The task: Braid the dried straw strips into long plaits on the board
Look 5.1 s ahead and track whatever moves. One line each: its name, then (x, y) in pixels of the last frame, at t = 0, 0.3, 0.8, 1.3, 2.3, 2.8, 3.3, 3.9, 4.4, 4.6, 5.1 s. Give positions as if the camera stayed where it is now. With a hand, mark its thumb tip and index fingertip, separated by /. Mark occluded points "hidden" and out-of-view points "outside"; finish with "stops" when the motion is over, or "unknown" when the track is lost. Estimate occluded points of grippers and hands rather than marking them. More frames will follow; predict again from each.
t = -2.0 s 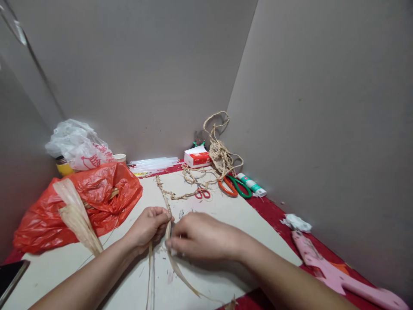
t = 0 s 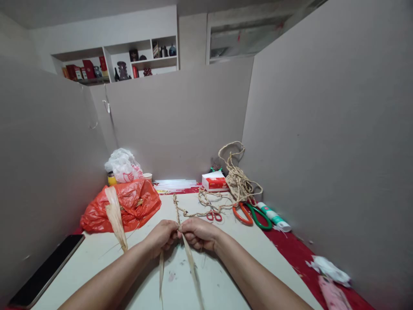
left hand: (181, 227)/(180, 235) (181, 229)/(176, 237) (179, 232)/(177, 237) (178, 235)/(176, 239) (179, 234)/(176, 238) (179, 240)/(183, 242) (178, 240)/(179, 239) (176, 234)/(180, 242) (177, 236)/(176, 240) stops
right hand: (181, 232)/(181, 235) (181, 235)/(181, 243) (182, 234)/(185, 244) (183, 241)/(183, 250) (176, 230)/(182, 242) (180, 236)/(184, 243) (175, 238)/(182, 241) (176, 235)/(179, 242) (179, 238)/(188, 245) (184, 236)/(189, 245) (178, 257)/(184, 266)

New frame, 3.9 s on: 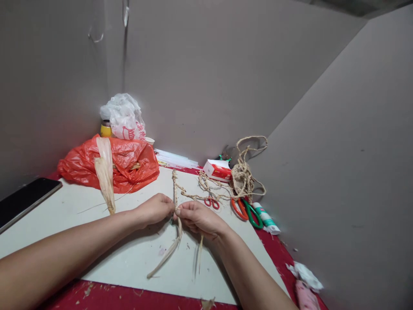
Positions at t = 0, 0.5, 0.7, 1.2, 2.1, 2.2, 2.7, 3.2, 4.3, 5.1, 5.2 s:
wide dried husk strip: (106, 172) (106, 172) (106, 172) (106, 172) (106, 172) (106, 172) (106, 172) (106, 172) (142, 157) (135, 231) (136, 232)
left hand: (174, 209)/(175, 219) (174, 212)/(172, 215) (175, 212)/(172, 216) (178, 213)/(173, 215) (180, 213)/(176, 216) (178, 213)/(176, 216) (177, 211)/(172, 215) (160, 199)/(157, 203) (136, 135)/(131, 134) (160, 197)/(153, 195) (157, 193)/(150, 191)
right hand: (175, 211)/(176, 219) (176, 214)/(184, 223) (182, 214)/(184, 223) (173, 234)/(180, 246) (177, 207)/(182, 221) (177, 209)/(183, 219) (181, 212)/(184, 220) (181, 213)/(184, 219) (181, 214)/(184, 218) (184, 211)/(189, 214) (184, 211)/(189, 214)

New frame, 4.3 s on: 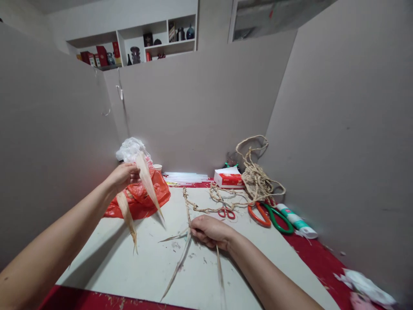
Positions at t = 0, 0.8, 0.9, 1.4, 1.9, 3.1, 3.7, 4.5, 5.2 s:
wide dried husk strip: (149, 185) (155, 249) (156, 250) (178, 262) (179, 264) (173, 267) (171, 265) (144, 213) (145, 211)
left hand: (142, 171)/(139, 170) (170, 216)/(166, 216) (167, 213)/(163, 213) (190, 226)/(186, 223) (190, 228)/(188, 228) unknown
right hand: (192, 229)/(195, 233) (194, 226)/(199, 229) (194, 226)/(199, 229) (190, 224)/(193, 232) (191, 226)/(194, 232) (191, 229)/(193, 234) (190, 227)/(193, 233) (191, 226)/(195, 231) (193, 221)/(199, 230)

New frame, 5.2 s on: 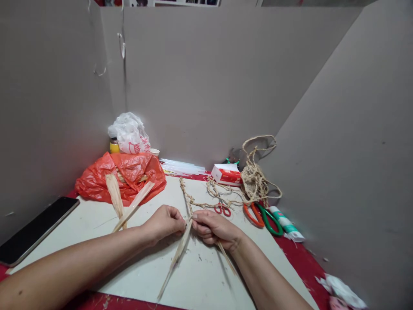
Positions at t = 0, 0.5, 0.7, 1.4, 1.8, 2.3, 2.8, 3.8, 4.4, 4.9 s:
straw plait with loose strands: (191, 217) (189, 216) (188, 217) (188, 215) (184, 216) (181, 214) (183, 218) (185, 219) (185, 219) (183, 215)
left hand: (190, 227)/(183, 225) (188, 226)/(187, 220) (184, 225)/(185, 220) (187, 216)/(185, 221) (179, 216)/(181, 222) (178, 216)/(180, 218) (178, 214)/(179, 210) (188, 220)/(185, 225) (184, 222)/(180, 225) (186, 220)/(182, 223)
right hand: (192, 216)/(197, 226) (191, 216)/(196, 226) (189, 217)/(194, 228) (187, 216)/(192, 227) (183, 219)/(185, 226) (179, 216)/(187, 222) (181, 216)/(183, 220) (186, 223)/(188, 231) (184, 234)/(184, 245) (187, 206)/(189, 219)

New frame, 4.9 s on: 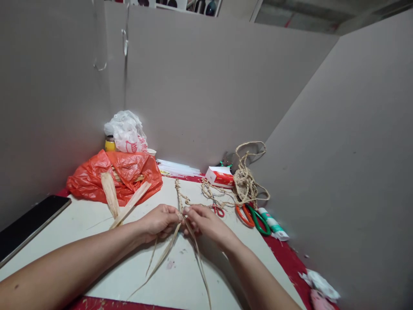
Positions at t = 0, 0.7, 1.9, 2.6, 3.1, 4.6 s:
left hand: (185, 220)/(181, 223) (180, 226)/(182, 234) (181, 223)/(181, 232) (180, 224)/(176, 228) (185, 223)/(181, 227) (177, 219)/(180, 220)
right hand: (185, 206)/(187, 219) (182, 223)/(184, 230) (181, 224)/(183, 236) (181, 234)/(180, 244) (190, 207)/(192, 220) (182, 224)/(180, 230)

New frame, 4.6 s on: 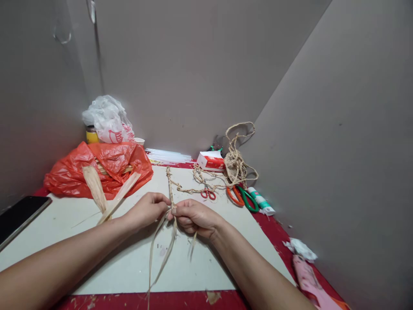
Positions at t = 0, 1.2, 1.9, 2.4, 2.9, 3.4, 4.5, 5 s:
left hand: (167, 208)/(170, 209) (174, 213)/(172, 220) (177, 212)/(172, 216) (176, 215)/(175, 221) (178, 221)/(181, 221) (167, 206)/(170, 203) (173, 215)/(166, 221) (178, 214)/(173, 219)
right hand: (172, 212)/(171, 218) (181, 215)/(184, 224) (180, 206)/(185, 219) (174, 210)/(179, 224) (172, 213)/(182, 219) (170, 213)/(172, 219) (178, 226)/(180, 237) (179, 199)/(185, 212)

